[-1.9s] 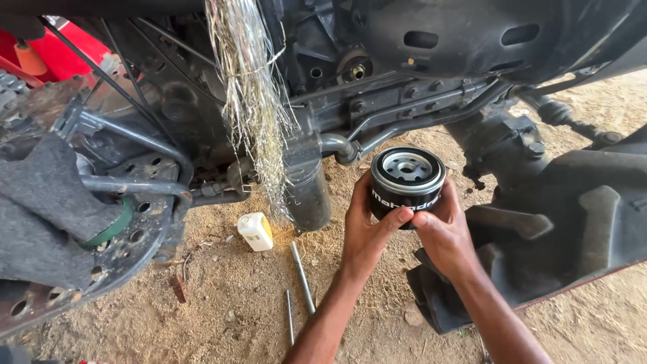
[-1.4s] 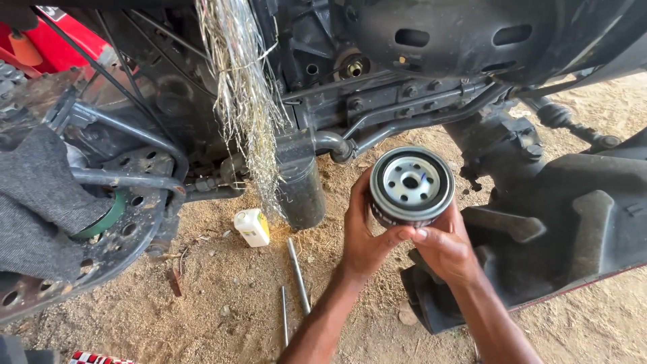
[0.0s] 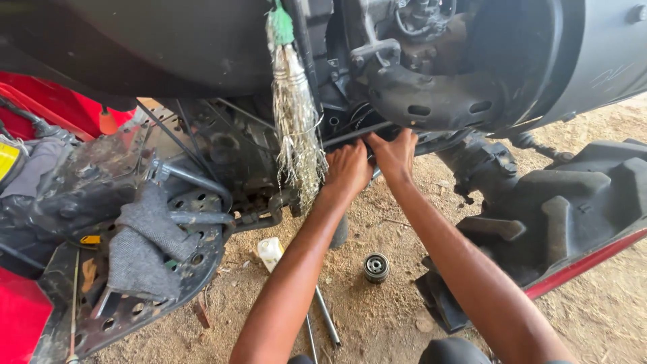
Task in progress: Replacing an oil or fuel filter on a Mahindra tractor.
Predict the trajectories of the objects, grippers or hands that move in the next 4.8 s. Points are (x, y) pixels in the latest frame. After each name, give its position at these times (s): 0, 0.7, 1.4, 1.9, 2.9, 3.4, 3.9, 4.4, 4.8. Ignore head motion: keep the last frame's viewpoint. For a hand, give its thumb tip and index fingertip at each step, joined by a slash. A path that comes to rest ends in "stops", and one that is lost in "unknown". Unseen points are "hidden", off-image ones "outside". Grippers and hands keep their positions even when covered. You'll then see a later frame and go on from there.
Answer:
left hand: (375, 161)/(360, 149) (365, 150)/(358, 141) (373, 138)/(360, 148) (373, 143)/(357, 142) (364, 144)/(350, 129) (360, 143)/(348, 123) (361, 147)/(349, 124) (362, 144)/(347, 119) (360, 152)/(351, 124)
right hand: (364, 133)/(399, 121) (364, 132)/(386, 116) (390, 122)/(386, 125) (378, 127)/(387, 126) (390, 127)/(389, 132) (374, 131)/(393, 111) (363, 132)/(394, 108) (360, 135)/(401, 112) (362, 137)/(394, 120)

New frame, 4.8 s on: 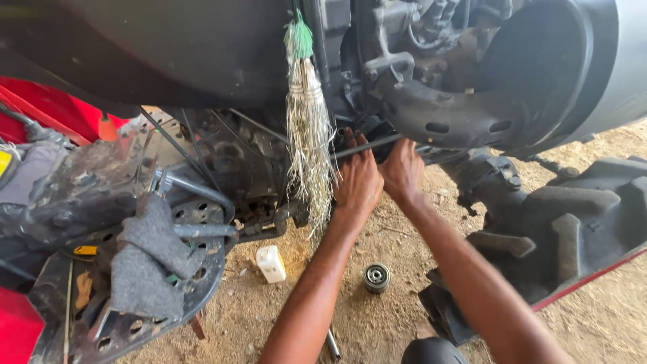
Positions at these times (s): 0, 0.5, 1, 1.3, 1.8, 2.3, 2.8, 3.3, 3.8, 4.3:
black Mahindra oil filter: (378, 135) (374, 128) (376, 129) (370, 131) (371, 131) (367, 132) (375, 120) stops
gray cloth: (150, 260) (150, 260) (150, 260) (150, 260) (150, 260) (150, 260) (150, 260) (108, 260) outside (105, 258)
tan rag: (83, 289) (83, 289) (83, 289) (83, 289) (83, 289) (83, 289) (83, 289) (83, 289) (83, 289) (97, 279)
left hand: (366, 163)/(357, 133) (366, 162)/(353, 130) (373, 161)/(355, 130) (366, 158)/(350, 130) (370, 158)/(351, 133) (371, 158)/(351, 129) (299, 218)/(300, 196) (70, 301)/(44, 246) outside (110, 261)/(90, 248)
right hand: (368, 147)/(403, 130) (365, 141)/(402, 131) (359, 139)/(407, 124) (378, 151)/(392, 137) (375, 151)/(393, 138) (370, 144)/(395, 133) (321, 213)/(312, 208) (98, 248)/(100, 244) (96, 255)/(91, 259) (165, 285)/(159, 270)

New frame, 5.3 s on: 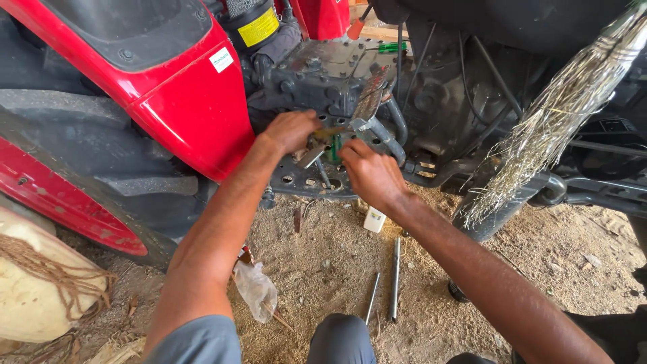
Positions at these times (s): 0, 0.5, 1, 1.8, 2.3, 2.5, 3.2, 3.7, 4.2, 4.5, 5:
yellow-handled green strap wrench: (326, 133) (244, 18) (483, 162) (585, 293) (537, 248) (537, 247) (559, 271) (562, 277) (560, 283) (574, 281) (564, 281)
tan rag: (309, 148) (280, 20) (545, 197) (616, 325) (618, 309) (634, 313) (643, 289) (635, 289) outside outside outside
left hand: (302, 139)/(317, 129) (264, 21)/(255, 4) (519, 188)/(518, 159) (613, 321)/(613, 302) (568, 273)/(571, 277) (569, 275)/(572, 277) (599, 291)/(601, 281) (603, 290)/(600, 288) (581, 304)/(574, 303) (606, 310)/(611, 309) (603, 304)/(615, 292)
right hand: (355, 163)/(344, 152) (372, 126)/(368, 110) (546, 209)/(529, 192) (631, 291)/(616, 274) outside outside outside/(646, 233) outside outside outside (632, 312)/(628, 313)

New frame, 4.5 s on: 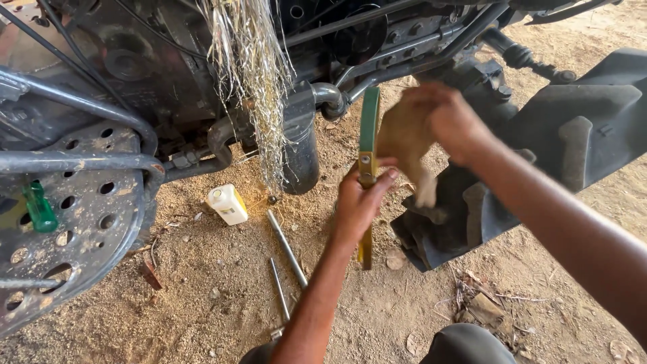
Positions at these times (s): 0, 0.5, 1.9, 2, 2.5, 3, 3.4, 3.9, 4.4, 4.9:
yellow-handled green strap wrench: (367, 167) (363, 171) (410, 137) (400, 137) (403, 113) (413, 63) (407, 72) (390, 34) (398, 85) (420, 84)
tan rag: (409, 140) (408, 150) (389, 183) (402, 188) (384, 142) (381, 123) (388, 107) (379, 54) (358, 32) (359, 37)
left hand: (392, 176)/(396, 172) (389, 173)/(393, 157) (380, 158)/(389, 153) (379, 156)/(392, 154) (360, 118)/(358, 106) (403, 86)/(401, 63) (358, 63)/(363, 62) (358, 73)/(356, 13) (353, 61)/(355, 4) (335, 51)/(366, 5)
right hand: (429, 118)/(402, 97) (404, 168)/(406, 167) (416, 155)/(412, 126) (405, 161)/(403, 140) (420, 125)/(421, 113) (416, 98)/(417, 86) (424, 75)/(417, 54) (408, 40)/(394, 15) (413, 105)/(407, 94) (437, 94)/(422, 77)

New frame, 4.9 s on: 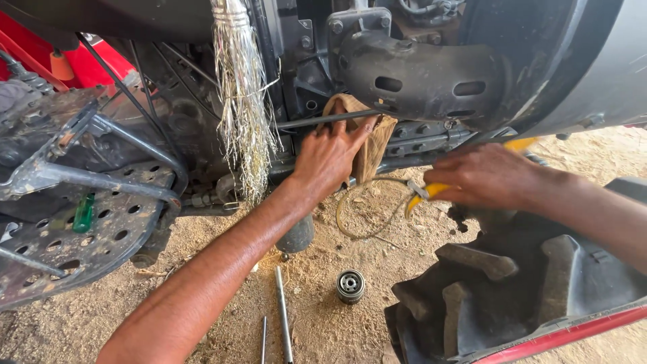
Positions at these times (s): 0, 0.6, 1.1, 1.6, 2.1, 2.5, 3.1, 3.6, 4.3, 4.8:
yellow-handled green strap wrench: (420, 192) (385, 162) (383, 157) (379, 157) (381, 157) (380, 157) (382, 157) (385, 159) (389, 185) (415, 166)
tan rag: (366, 136) (356, 138) (357, 138) (349, 138) (352, 140) (353, 139) (354, 143) (357, 142) (358, 140) (359, 136)
left hand: (343, 145)/(375, 110) (342, 151)/(373, 115) (330, 159)/(343, 125) (321, 113)/(328, 108) (349, 111)/(342, 106) (352, 96)/(344, 87) (350, 100)/(350, 84) (363, 102)/(353, 87) (333, 144)/(338, 90) (369, 190)/(379, 176)
right hand: (436, 206)/(425, 184) (400, 150)/(376, 131) (386, 170)/(384, 110) (390, 165)/(384, 108) (388, 164)/(389, 115) (390, 166)/(391, 113) (387, 167)/(390, 111) (396, 168)/(392, 118) (407, 202)/(418, 201) (424, 181)/(411, 154)

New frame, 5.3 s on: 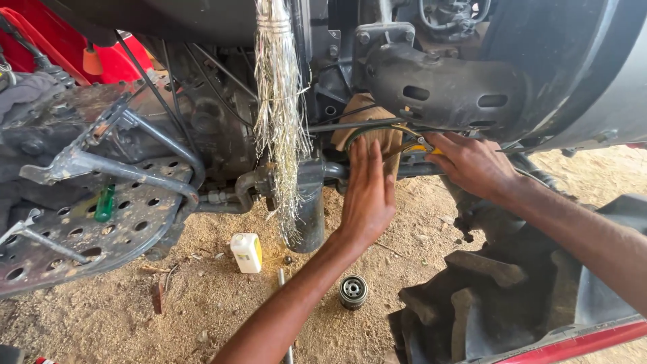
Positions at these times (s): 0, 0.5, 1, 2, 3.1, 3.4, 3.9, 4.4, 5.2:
tan rag: (369, 131) (369, 131) (369, 131) (369, 131) (381, 162) (379, 165) (368, 132) (368, 132) (379, 151)
left hand: (390, 176)/(371, 141) (389, 161)/(370, 131) (346, 182)/(359, 151) (342, 171)/(331, 164) (392, 130)/(391, 111) (385, 137)/(396, 103) (368, 168)/(383, 145) (358, 175)/(373, 144) (356, 121)/(370, 102)
right hand: (427, 160)/(428, 136) (421, 158)/(426, 141) (437, 161)/(446, 148) (421, 164)/(426, 144) (415, 152)/(426, 142) (416, 156)/(427, 145) (416, 162)/(420, 138) (413, 161)/(417, 127) (406, 156)/(421, 129)

